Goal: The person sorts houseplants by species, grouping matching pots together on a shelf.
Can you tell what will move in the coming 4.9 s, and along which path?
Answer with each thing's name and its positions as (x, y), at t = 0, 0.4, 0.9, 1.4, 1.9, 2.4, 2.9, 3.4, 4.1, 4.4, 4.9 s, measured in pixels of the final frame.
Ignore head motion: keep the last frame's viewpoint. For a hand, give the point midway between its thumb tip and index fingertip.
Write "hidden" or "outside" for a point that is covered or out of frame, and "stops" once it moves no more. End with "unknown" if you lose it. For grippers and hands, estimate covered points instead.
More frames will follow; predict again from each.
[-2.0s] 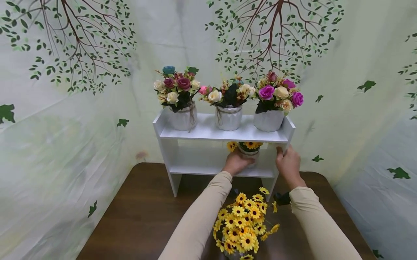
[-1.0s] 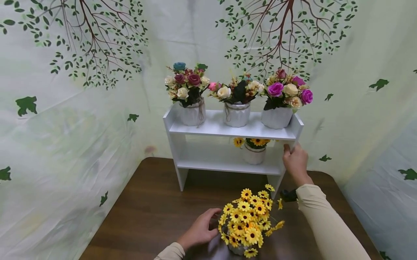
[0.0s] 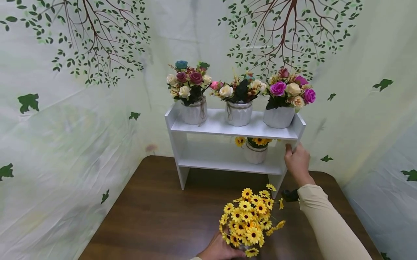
white pot of dense yellow daisies: (242, 231) (241, 230) (230, 223) (216, 211) (206, 191) (209, 166) (218, 154) (219, 150) (220, 148) (221, 147) (224, 147)
left hand: (237, 235) (237, 235) (226, 232) (212, 221) (203, 200) (208, 178) (215, 166) (217, 159) (219, 154) (219, 150) (221, 148)

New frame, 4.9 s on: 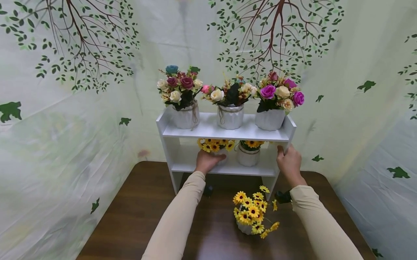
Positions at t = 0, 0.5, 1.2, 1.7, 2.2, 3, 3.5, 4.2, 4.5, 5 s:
white pot of yellow daisies with stray stems: (250, 214) (250, 214) (250, 214) (250, 214) (250, 213) (250, 213) (246, 220) (209, 217) (196, 197) (179, 160)
left hand: (214, 152) (214, 151) (207, 163) (229, 211) (241, 218) (248, 216) (242, 223) (206, 222) (191, 206) (180, 169)

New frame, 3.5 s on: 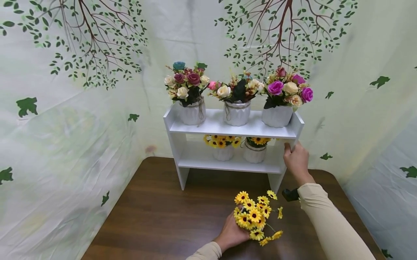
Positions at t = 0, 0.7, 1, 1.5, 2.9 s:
white pot of yellow daisies with stray stems: (251, 216) (216, 212) (203, 193) (186, 156) (194, 147)
left hand: (248, 219) (212, 217) (197, 201) (187, 164) (193, 148)

